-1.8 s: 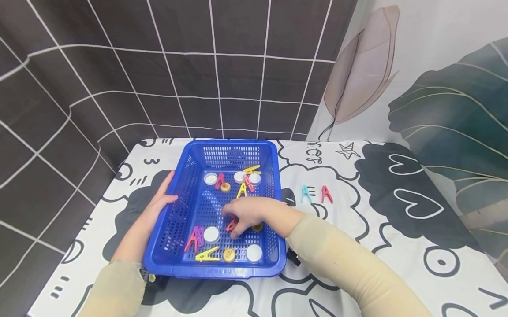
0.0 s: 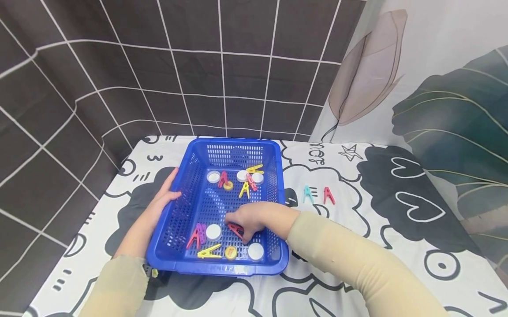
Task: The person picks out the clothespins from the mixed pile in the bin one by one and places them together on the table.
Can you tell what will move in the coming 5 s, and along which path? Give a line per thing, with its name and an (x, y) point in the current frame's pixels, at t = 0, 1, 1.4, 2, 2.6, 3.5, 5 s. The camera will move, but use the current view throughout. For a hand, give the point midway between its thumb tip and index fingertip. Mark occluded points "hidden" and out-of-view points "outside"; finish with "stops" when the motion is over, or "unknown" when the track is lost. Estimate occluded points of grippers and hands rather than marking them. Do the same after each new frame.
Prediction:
red clothespin: (235, 230) (231, 227) (230, 217) (253, 196) (278, 185) (334, 184) (349, 195)
right hand: (237, 236) (232, 231) (229, 221) (249, 199) (276, 186) (333, 185) (348, 197)

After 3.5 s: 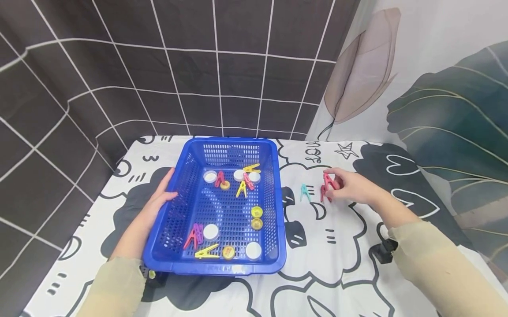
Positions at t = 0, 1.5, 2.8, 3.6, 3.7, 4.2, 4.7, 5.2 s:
red clothespin: (330, 182) (345, 193) stops
right hand: (330, 183) (344, 195) (264, 188) (226, 222) (224, 226) (206, 234) (199, 240) (210, 259)

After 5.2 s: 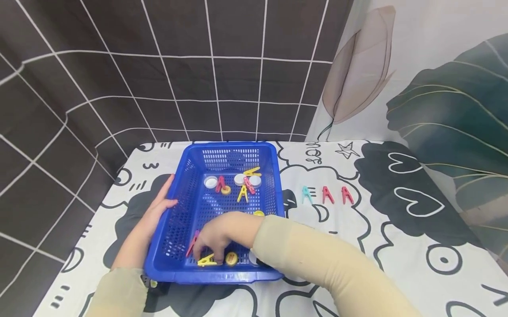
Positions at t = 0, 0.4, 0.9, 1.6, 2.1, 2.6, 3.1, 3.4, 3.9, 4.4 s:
yellow clothespin: (207, 261) (208, 260) (207, 259) (201, 254) (198, 236) (230, 207) (277, 176) (309, 159) (351, 164) (371, 179)
right hand: (212, 266) (214, 268) (212, 268) (205, 262) (201, 241) (230, 211) (277, 180) (308, 162) (351, 167) (373, 181)

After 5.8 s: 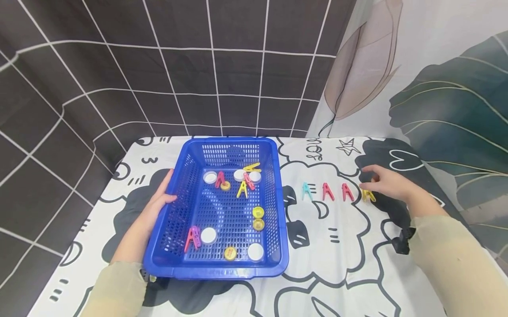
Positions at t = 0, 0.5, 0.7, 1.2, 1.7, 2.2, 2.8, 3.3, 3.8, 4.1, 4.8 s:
yellow clothespin: (242, 189) (242, 189) (242, 189) (242, 189) (242, 189) (242, 189) (243, 189) (238, 194) (232, 199) (229, 200) (229, 202)
right hand: (365, 178) (320, 170) (307, 169) (285, 164) (258, 169) (244, 177) (238, 185) (239, 199) (238, 203) (236, 203) (232, 201)

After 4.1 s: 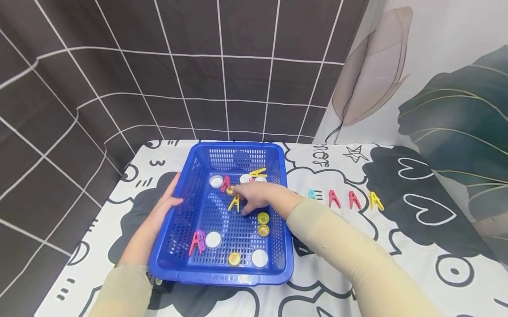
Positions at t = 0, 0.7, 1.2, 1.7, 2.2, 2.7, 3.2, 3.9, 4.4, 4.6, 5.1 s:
yellow clothespin: (235, 203) (235, 206) (236, 210) (236, 210) (234, 207) (237, 191) (264, 187) (306, 202) (316, 214) (317, 218) (316, 221)
right hand: (241, 207) (237, 205) (240, 211) (239, 212) (236, 208) (242, 193) (270, 191) (313, 205) (324, 218) (324, 223) (322, 225)

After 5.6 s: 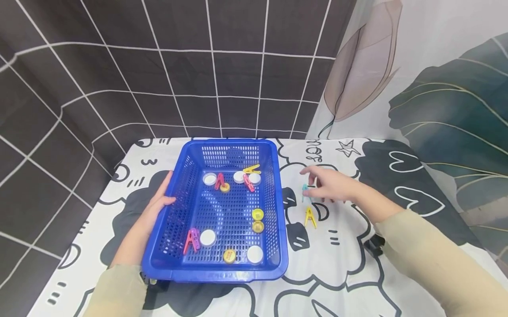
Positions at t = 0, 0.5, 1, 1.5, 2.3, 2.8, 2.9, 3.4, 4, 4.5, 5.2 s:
red clothespin: (248, 183) (248, 183) (248, 183) (248, 183) hidden hidden hidden (237, 196) (235, 200) (235, 207) (228, 204)
right hand: (305, 185) (278, 172) (258, 171) (244, 172) (238, 191) (239, 192) (236, 194) (241, 199) (242, 201) (243, 206) (237, 206)

